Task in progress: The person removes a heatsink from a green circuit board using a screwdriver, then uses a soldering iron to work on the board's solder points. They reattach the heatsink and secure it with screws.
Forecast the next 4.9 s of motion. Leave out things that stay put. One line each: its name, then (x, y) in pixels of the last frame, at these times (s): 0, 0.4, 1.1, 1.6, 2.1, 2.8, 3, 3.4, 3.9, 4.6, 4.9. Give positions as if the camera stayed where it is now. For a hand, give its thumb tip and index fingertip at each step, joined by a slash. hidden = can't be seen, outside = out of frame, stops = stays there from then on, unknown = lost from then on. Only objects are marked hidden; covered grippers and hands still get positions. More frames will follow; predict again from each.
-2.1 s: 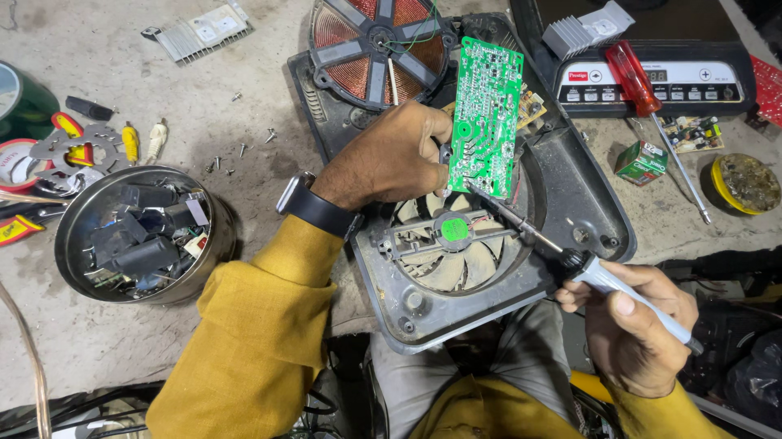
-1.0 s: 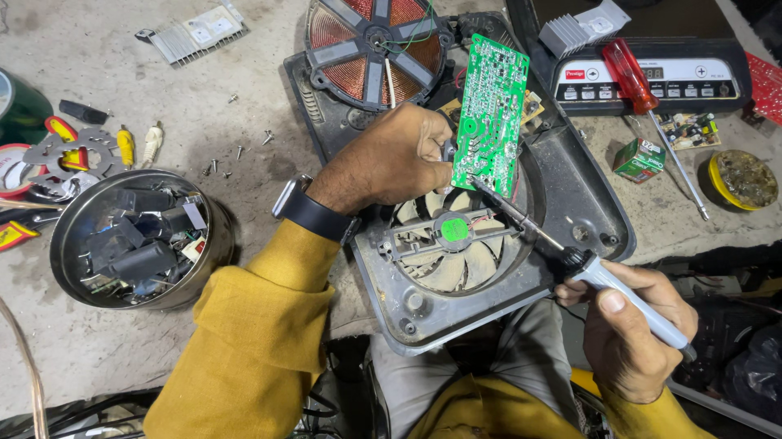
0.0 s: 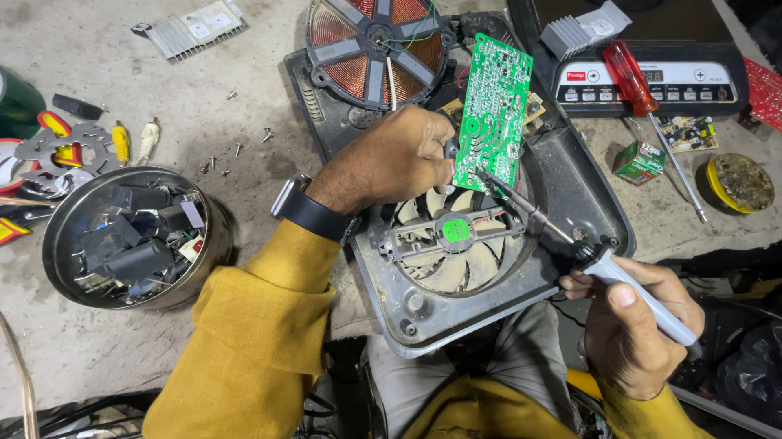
soldering iron with grey handle: (594, 259) (592, 256) (593, 254) (587, 254) (587, 257) (592, 257) (595, 252) (600, 253) (599, 264) (587, 275) (573, 286)
left hand: (449, 171)/(454, 158) (452, 172)/(452, 153) (465, 168)/(444, 168) (445, 172)/(414, 170) (444, 170)/(416, 168) (444, 169)/(420, 170) (450, 171)/(440, 170) (455, 171)/(446, 169) (457, 171)/(437, 173) (447, 173)/(427, 172) (452, 171)/(441, 170)
right hand: (624, 289)/(607, 269) (626, 289)/(606, 267) (634, 289)/(601, 260) (622, 289)/(597, 261) (622, 290)/(598, 264) (624, 287)/(602, 259) (631, 283)/(605, 258) (622, 288)/(622, 257) (610, 299)/(628, 261) (584, 304)/(599, 298) (567, 313)/(581, 319)

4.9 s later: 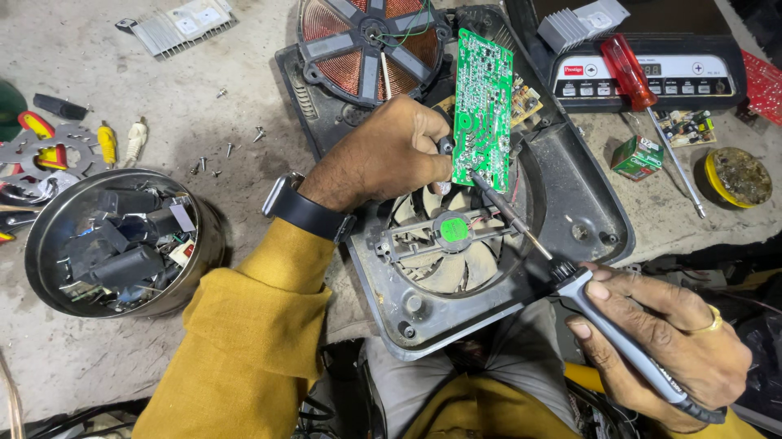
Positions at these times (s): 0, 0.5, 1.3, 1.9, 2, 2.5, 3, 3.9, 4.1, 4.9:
soldering iron with grey handle: (574, 284) (604, 254) (610, 247) (616, 235) (615, 234) (608, 224) (604, 228) (605, 234) (603, 237) (601, 241)
left hand: (450, 168)/(439, 168) (451, 167)/(441, 165) (460, 167)/(451, 167) (457, 166)/(451, 164) (459, 167)/(455, 161) (457, 169)/(452, 164) (442, 168)/(425, 166) (458, 163)/(454, 158) stops
right hand: (569, 311)/(584, 317) (617, 289)/(634, 248) (626, 289)/(633, 238) (640, 274)/(642, 229) (640, 274)/(642, 234) (646, 249)/(623, 230) (638, 257)/(620, 233) (637, 263)/(621, 240) (633, 266)/(621, 241) (641, 274)/(619, 245)

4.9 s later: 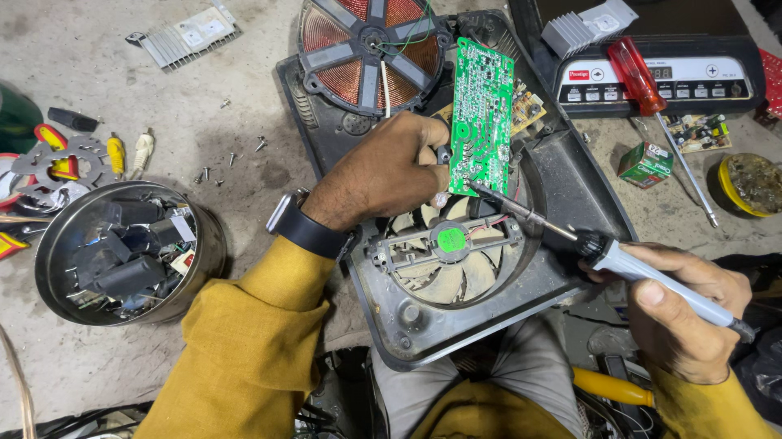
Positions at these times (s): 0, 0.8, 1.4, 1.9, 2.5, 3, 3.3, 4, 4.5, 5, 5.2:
soldering iron with grey handle: (604, 252) (607, 243) (607, 244) (607, 242) (607, 245) (610, 243) (609, 244) (613, 236) (609, 240) (613, 248) (611, 255)
left hand: (450, 175)/(452, 168) (449, 177)/(449, 169) (449, 175)/(454, 167) (460, 176)/(454, 170) (453, 176)/(449, 170) (457, 173)/(455, 167) (464, 175)/(452, 169) (455, 174)/(453, 169) (458, 173)/(455, 168) (470, 176)/(458, 167) (466, 175)/(455, 167)
right hand: (644, 288)/(623, 256) (645, 274)/(622, 249) (651, 277)/(625, 247) (641, 274)/(625, 246) (644, 275)/(626, 247) (655, 273)/(627, 248) (647, 278)/(630, 249) (651, 268)/(630, 241) (644, 273)/(627, 243) (653, 274)/(632, 250) (660, 285)/(630, 258)

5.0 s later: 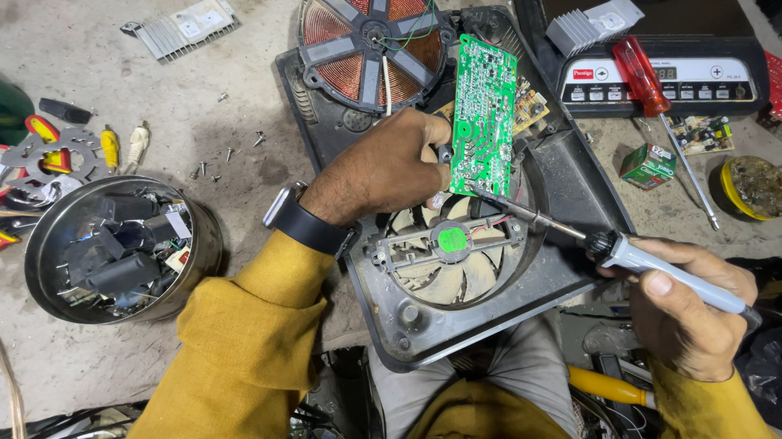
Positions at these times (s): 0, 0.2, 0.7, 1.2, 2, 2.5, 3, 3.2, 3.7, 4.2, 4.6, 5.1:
soldering iron with grey handle: (612, 251) (611, 258) (584, 291) (587, 287) (586, 287) (586, 288) (586, 299) (584, 302) (585, 292) (582, 287) stops
left hand: (470, 176)/(458, 167) (466, 175)/(456, 167) (454, 171)/(441, 165) (442, 171)/(413, 174) (437, 178)/(418, 178) (448, 198)/(433, 181) (442, 188)/(416, 182) (445, 187)/(424, 180) (460, 181)/(452, 164) (449, 182)/(443, 167) (458, 183)/(452, 163) (442, 177)/(439, 163)
right hand: (652, 278)/(631, 253) (659, 289)/(629, 261) (611, 336)/(606, 297) (627, 333)/(610, 294) (609, 325)/(611, 289) (613, 328)/(610, 293) (615, 340)/(616, 305) (608, 345)/(611, 307) (612, 334)/(605, 297) (606, 333)/(601, 306) (617, 321)/(603, 289) (613, 319)/(607, 286)

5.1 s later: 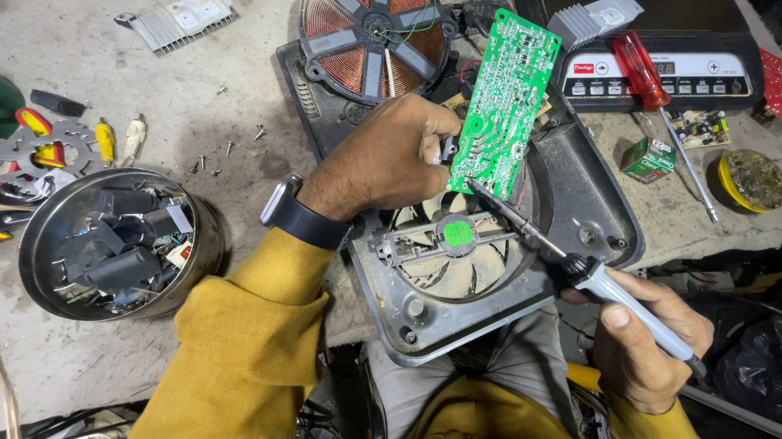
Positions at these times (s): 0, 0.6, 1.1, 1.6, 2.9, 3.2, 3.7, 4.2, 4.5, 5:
soldering iron with grey handle: (588, 274) (591, 275) (590, 266) (592, 263) (594, 252) (597, 254) (594, 257) (601, 259) (611, 259) (611, 260)
left hand: (448, 170)/(444, 157) (456, 170)/(421, 158) (464, 171)/(429, 163) (464, 167)/(429, 163) (457, 150)/(471, 122) (459, 153)/(460, 138) (458, 157)/(455, 142) (464, 157)/(460, 142) (467, 157)/(466, 140) (458, 152)/(469, 128)
right hand: (618, 310)/(611, 278) (632, 313)/(612, 282) (625, 305)/(612, 275) (615, 304)/(612, 269) (621, 294)/(613, 262) (622, 295)/(614, 263) (623, 293)/(613, 262) (627, 297)/(621, 267) (628, 299)/(639, 252) (627, 304)/(638, 256)

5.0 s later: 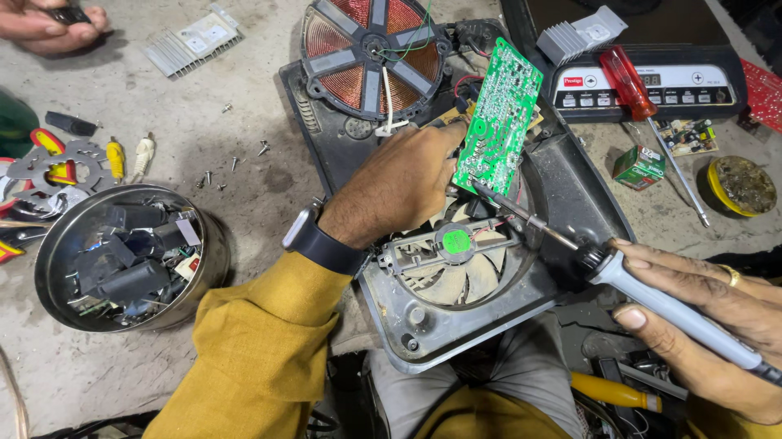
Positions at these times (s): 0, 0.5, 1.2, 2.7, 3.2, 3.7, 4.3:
soldering iron with grey handle: (605, 265) (614, 257) (609, 259) hidden hidden outside outside
left hand: (455, 164)/(465, 141) (452, 167)/(460, 144) (448, 166)/(469, 127) (270, 168)/(273, 162) (275, 153)/(272, 86) unknown

